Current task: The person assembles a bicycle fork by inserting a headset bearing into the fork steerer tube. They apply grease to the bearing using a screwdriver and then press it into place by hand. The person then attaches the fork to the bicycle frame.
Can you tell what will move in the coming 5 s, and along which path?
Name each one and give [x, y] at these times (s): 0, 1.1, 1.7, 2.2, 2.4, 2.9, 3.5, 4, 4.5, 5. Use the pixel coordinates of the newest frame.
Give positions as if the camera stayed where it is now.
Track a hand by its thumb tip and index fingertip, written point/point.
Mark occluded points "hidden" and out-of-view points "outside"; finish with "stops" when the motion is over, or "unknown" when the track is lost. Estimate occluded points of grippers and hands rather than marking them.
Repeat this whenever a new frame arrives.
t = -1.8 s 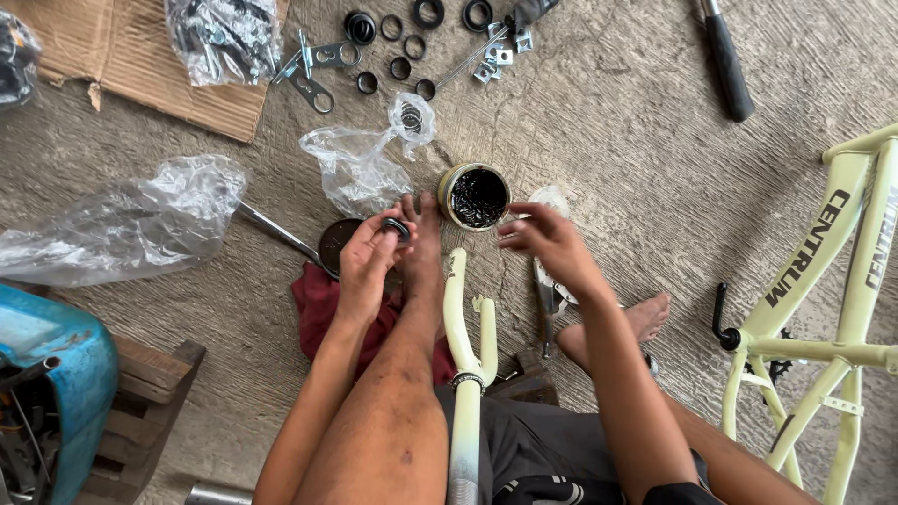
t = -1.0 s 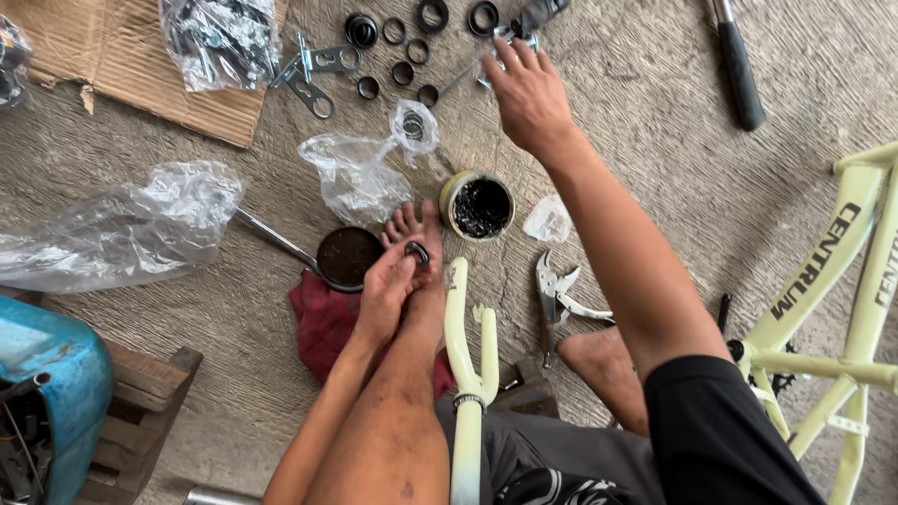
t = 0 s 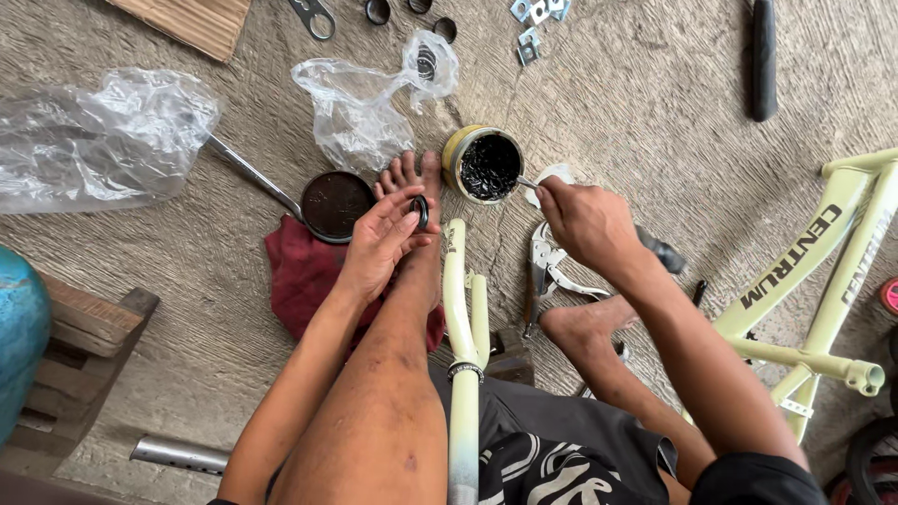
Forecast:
black headset bearing ring: [420, 212] [417, 213] [423, 211] [423, 211] [423, 210] [448, 191] [473, 203] [484, 210] [487, 216] [482, 220]
screwdriver with black handle: [610, 229] [584, 250] [562, 206] [567, 212] [573, 216] [614, 250] [625, 276] [628, 265] stops
left hand: [413, 217]/[421, 190] [411, 214]/[417, 191] [417, 212]/[422, 191] [419, 212]/[423, 191] [420, 211]/[424, 190] [444, 208]/[448, 168] [469, 232]/[474, 173] [483, 242]/[488, 185] [488, 248]/[491, 193] [486, 251]/[483, 195]
right hand: [538, 193]/[546, 198] [515, 217]/[512, 203] [506, 181]/[499, 172] [496, 180]/[498, 174] [504, 182]/[505, 175] [544, 213]/[538, 194] [546, 253]/[534, 222] [539, 235]/[528, 205] [534, 238]/[526, 210] [546, 260]/[519, 208]

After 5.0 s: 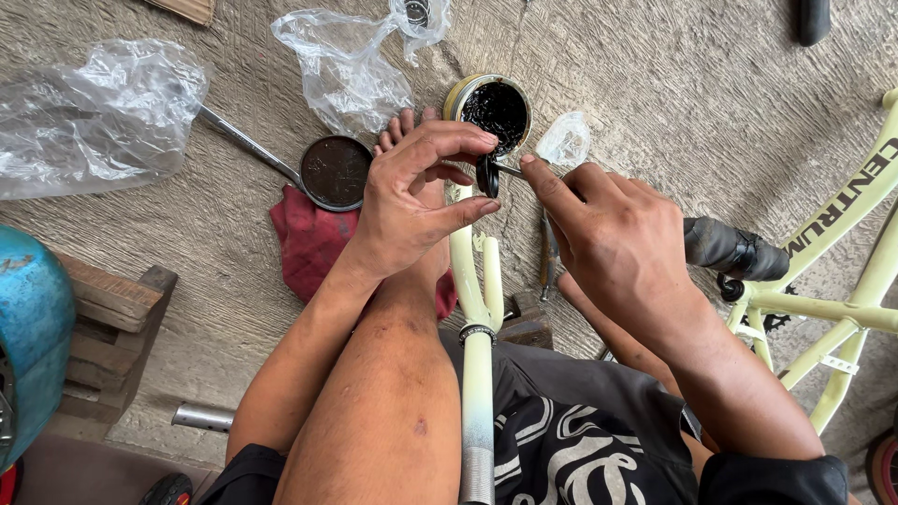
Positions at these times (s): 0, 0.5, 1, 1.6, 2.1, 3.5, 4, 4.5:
black headset bearing ring: [487, 175] [486, 175] [485, 173] [486, 175] [495, 179] [463, 169] [471, 181] [473, 183]
screwdriver with black handle: [648, 222] [655, 216] [660, 207] [660, 238] [659, 236] [677, 117] stops
left hand: [492, 209]/[486, 148] [492, 209]/[485, 147] [484, 208]/[480, 142] [496, 209]/[485, 149] [502, 214]/[495, 156] [455, 193]/[459, 137] [463, 206]/[473, 156] [465, 206]/[472, 152]
right hand: [557, 216]/[526, 160] [570, 217]/[524, 155] [580, 238]/[522, 159] [564, 261]/[528, 183] [577, 262]/[535, 184] [570, 169]/[569, 125] [515, 229]/[479, 195] [521, 208]/[483, 177]

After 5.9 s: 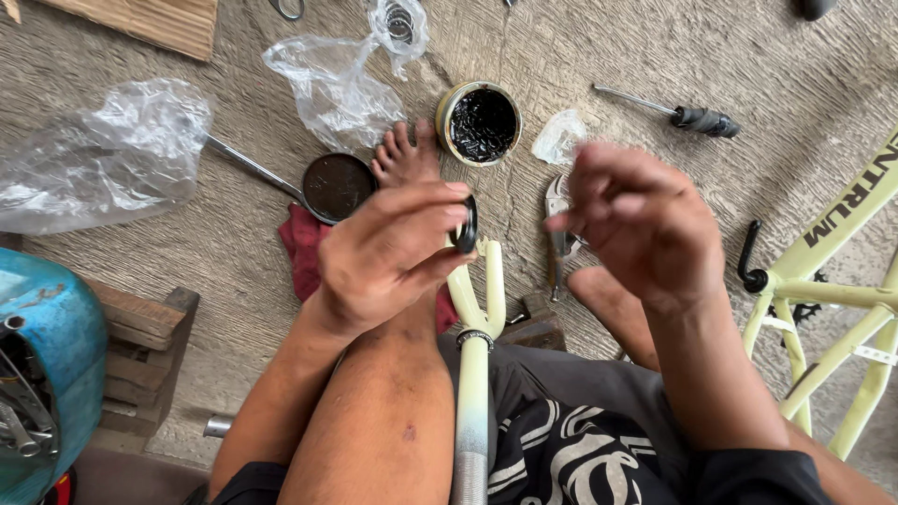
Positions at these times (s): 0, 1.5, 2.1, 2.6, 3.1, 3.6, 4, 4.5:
black headset bearing ring: [466, 224] [446, 211] [438, 186] [429, 182] [450, 191] [460, 185] [465, 188] [470, 196]
left hand: [477, 255]/[459, 209] [430, 219]/[451, 180] [423, 177]/[446, 157] [411, 168]/[443, 154] [426, 167]/[471, 167] [438, 173]/[466, 156] [454, 189]/[473, 159] [461, 197]/[480, 163]
right hand: [613, 212]/[587, 164] [509, 182]/[506, 126] [531, 188]/[507, 137] [529, 221]/[492, 165] [500, 231]/[461, 184] [496, 225]/[462, 171] [504, 223]/[470, 175] [510, 225]/[477, 183]

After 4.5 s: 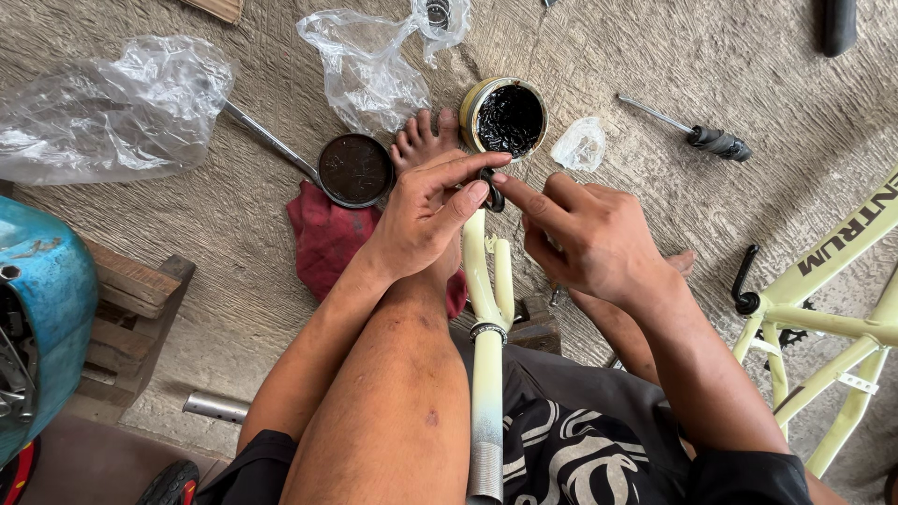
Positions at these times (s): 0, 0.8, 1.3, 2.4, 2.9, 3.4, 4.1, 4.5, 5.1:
black headset bearing ring: [491, 189] [495, 193] [465, 172] [427, 138] [454, 124] [482, 147] [493, 163] [493, 166] [494, 186]
left hand: [483, 190]/[503, 158] [495, 213]/[506, 161] [449, 188]/[469, 141] [420, 152]/[424, 114] [460, 155]/[456, 100] [483, 183]/[476, 117] [489, 198]/[482, 129] [488, 200]/[480, 134] [475, 216]/[489, 152]
right hand: [528, 223]/[502, 177] [530, 232]/[511, 195] [563, 141]/[592, 86] [489, 159]/[508, 120] [564, 170]/[556, 113] [565, 223]/[523, 162] [497, 226]/[492, 153] [483, 239]/[484, 160] [503, 237]/[497, 171]

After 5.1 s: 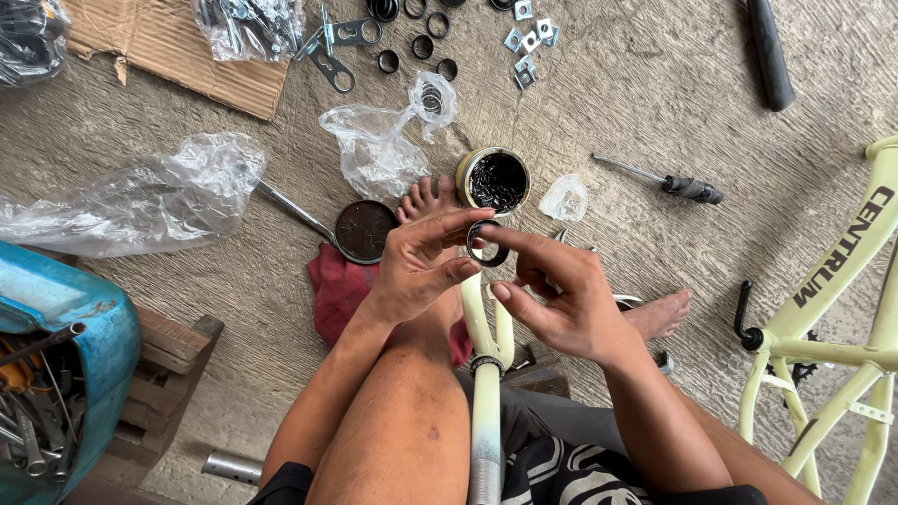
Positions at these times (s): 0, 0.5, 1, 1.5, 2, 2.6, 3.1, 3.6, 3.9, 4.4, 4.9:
black headset bearing ring: [487, 243] [483, 239] [480, 248] [481, 257] [481, 260] [483, 278] [452, 234] [356, 177] [355, 188] [338, 195] [331, 193]
left hand: [471, 269]/[481, 214] [469, 268]/[474, 210] [463, 274]/[478, 219] [471, 290]/[471, 230] [467, 294]/[474, 231] [462, 301]/[487, 249] [443, 260]/[445, 206] [351, 184]/[349, 161] [344, 195]/[348, 171] [328, 202]/[333, 175] [321, 202]/[324, 175]
right hand: [497, 286]/[488, 230] [478, 305]/[477, 228] [489, 318]/[472, 259] [491, 321]/[480, 246] [495, 330]/[477, 267] [543, 327]/[522, 301] [556, 187]/[536, 181] [583, 195]/[555, 188] [551, 208]/[513, 218] [537, 235]/[568, 197] [552, 223]/[582, 209]

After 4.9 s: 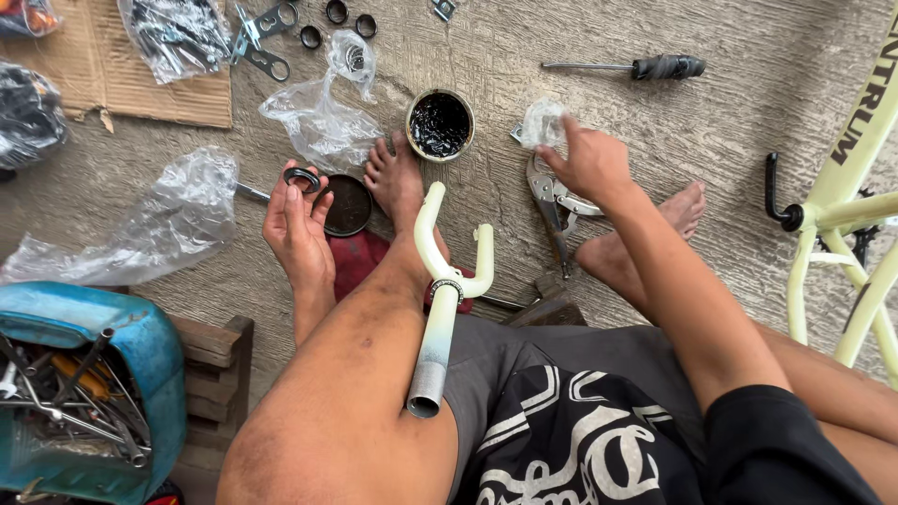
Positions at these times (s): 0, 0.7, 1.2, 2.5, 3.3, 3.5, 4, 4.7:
black headset bearing ring: [302, 180] [258, 205] [246, 209] [380, 305] [418, 333] [424, 326] [431, 311] [430, 303]
pale yellow bicycle fork: [448, 289] [448, 289] [438, 293] [436, 247] stops
left hand: [292, 189]/[292, 165] [250, 217]/[245, 191] [237, 223]/[231, 194] [386, 347]/[382, 260] [410, 367]/[413, 312] [412, 361]/[416, 305] [416, 341]/[426, 283] [415, 333]/[432, 272]
right hand: [539, 156]/[571, 133] [494, 276]/[447, 176] [456, 317]/[410, 214] [418, 278]/[406, 155] stops

